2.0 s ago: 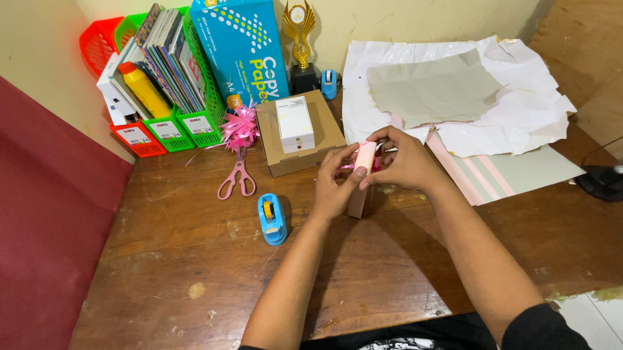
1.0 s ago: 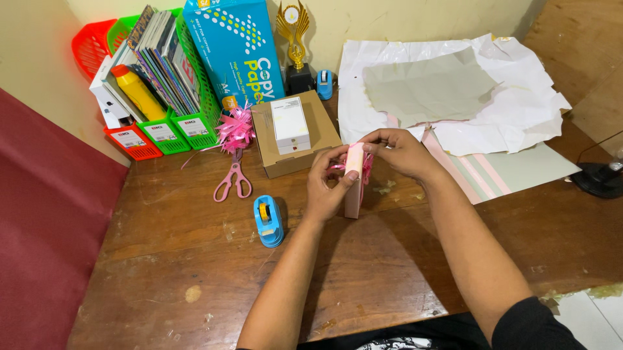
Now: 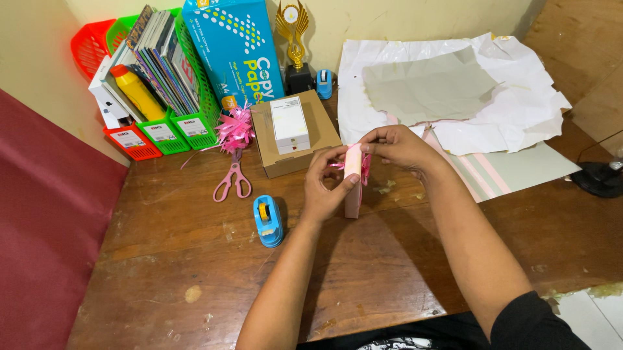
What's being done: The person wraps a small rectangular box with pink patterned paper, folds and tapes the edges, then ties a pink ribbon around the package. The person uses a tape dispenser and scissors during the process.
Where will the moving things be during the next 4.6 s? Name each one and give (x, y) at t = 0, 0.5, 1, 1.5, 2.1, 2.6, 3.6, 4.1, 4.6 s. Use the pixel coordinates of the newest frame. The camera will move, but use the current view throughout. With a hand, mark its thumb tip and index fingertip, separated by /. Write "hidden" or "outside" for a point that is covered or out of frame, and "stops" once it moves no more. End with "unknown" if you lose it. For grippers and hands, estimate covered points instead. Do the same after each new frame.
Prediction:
left hand: (357, 176)/(347, 150) (357, 175)/(346, 149) (357, 173)/(343, 149) (359, 175)/(346, 146) (358, 174)/(346, 147) (361, 176)/(349, 145) (361, 175)/(348, 145) (346, 167)/(336, 154) (333, 161)/(337, 159)
right hand: (362, 148)/(359, 148) (362, 147)/(361, 147) (362, 147)/(362, 143) (363, 146)/(361, 147) (361, 147)/(354, 146) (363, 147)/(362, 148) (364, 149)/(364, 149) (376, 160)/(356, 140) (369, 155)/(357, 141)

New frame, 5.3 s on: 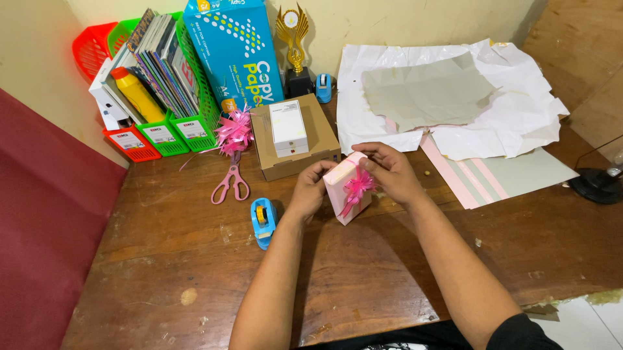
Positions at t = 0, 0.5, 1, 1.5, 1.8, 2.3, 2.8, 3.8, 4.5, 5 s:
small box wrapped in pink paper: (348, 189) (348, 190) (352, 190) (352, 188) (351, 189) (349, 184) (358, 199) (351, 206) (352, 208) (353, 214)
pink ribbon with bow: (358, 186) (352, 185) (352, 182) (351, 178) (350, 178) (350, 188) (358, 199) (352, 204) (348, 198) (346, 192)
left hand: (337, 174)/(341, 170) (327, 169)/(332, 163) (330, 166)/(336, 164) (329, 167)/(334, 165) (328, 168)/(335, 165) (331, 153)/(336, 152) (350, 170)/(352, 167) (347, 203)/(346, 199) (347, 213)/(344, 208) (348, 217)/(346, 212)
right hand: (362, 163)/(355, 149) (367, 159)/(354, 151) (368, 157)/(353, 154) (363, 187)/(354, 156) (362, 177)/(352, 155) (366, 188)/(351, 167) (378, 203)/(362, 189) (372, 224)/(355, 200) (345, 193)/(335, 173) (345, 181)/(341, 174)

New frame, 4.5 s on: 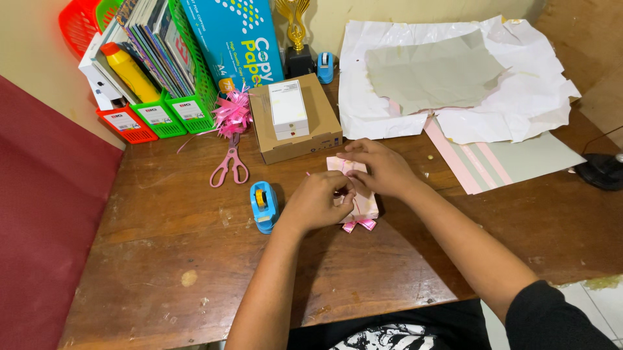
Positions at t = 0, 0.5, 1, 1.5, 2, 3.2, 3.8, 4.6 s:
small box wrapped in pink paper: (356, 191) (357, 197) (357, 198) (352, 198) (342, 197) stops
pink ribbon with bow: (352, 181) (351, 174) (352, 174) (351, 172) (347, 171) (345, 172) (346, 169) (337, 170)
left hand: (352, 196)/(348, 191) (353, 200)/(351, 195) (351, 197)/(348, 191) (337, 187)/(348, 180) (337, 183)/(345, 179) (299, 158)/(291, 144) (346, 178)/(341, 181) (339, 169)/(342, 168)
right hand: (349, 175)/(339, 155) (349, 163)/(346, 156) (350, 163)/(348, 160) (352, 166)/(348, 165) (352, 172)/(347, 171) (347, 169)/(343, 165) stops

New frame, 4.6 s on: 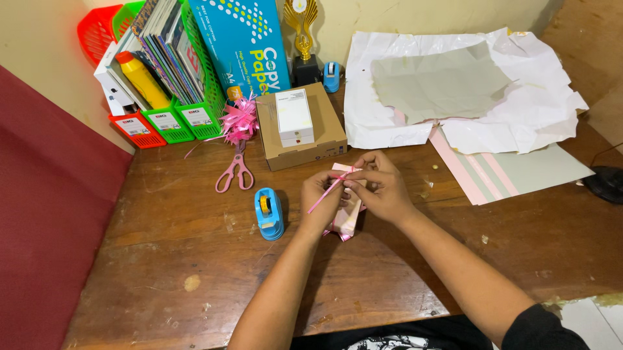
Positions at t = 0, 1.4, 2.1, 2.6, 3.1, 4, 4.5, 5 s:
left hand: (343, 178)/(347, 177) (346, 175)/(351, 171) (341, 182)/(348, 174) (347, 184)/(352, 174) (348, 184)/(354, 173) (341, 198)/(346, 192) (341, 190)/(343, 185) (341, 188)/(343, 184)
right hand: (347, 185)/(348, 177) (353, 185)/(351, 177) (348, 187)/(347, 178) (354, 183)/(344, 167) (360, 168)/(351, 158) (374, 158)/(371, 155) (379, 176)/(364, 176) (378, 180)/(358, 178)

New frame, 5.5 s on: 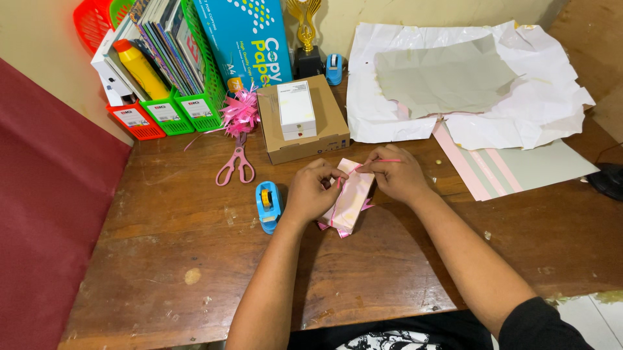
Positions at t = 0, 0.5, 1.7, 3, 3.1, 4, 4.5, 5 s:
right hand: (378, 173)/(361, 172) (377, 180)/(363, 182) (388, 165)/(372, 166) (389, 150)/(389, 142) (395, 146)/(399, 143) (347, 187)/(342, 168) (367, 175)/(354, 167) (359, 185)/(359, 179)

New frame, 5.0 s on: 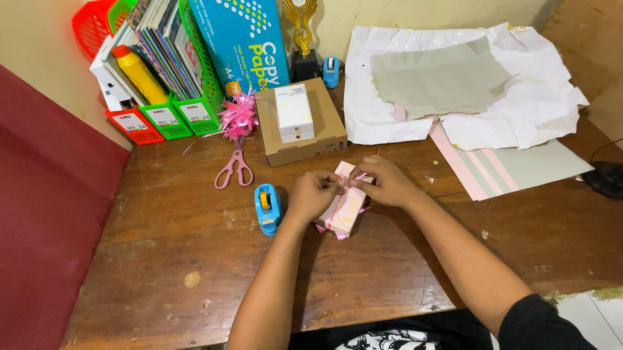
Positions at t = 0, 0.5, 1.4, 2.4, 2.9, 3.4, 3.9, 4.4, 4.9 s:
right hand: (356, 186)/(356, 180) (355, 183)/(360, 180) (358, 191)/(357, 188) (350, 185)/(348, 183) (350, 187)/(344, 182) (350, 189)/(344, 184) (354, 184)/(351, 183) (356, 172)/(359, 171) (360, 173)/(358, 169)

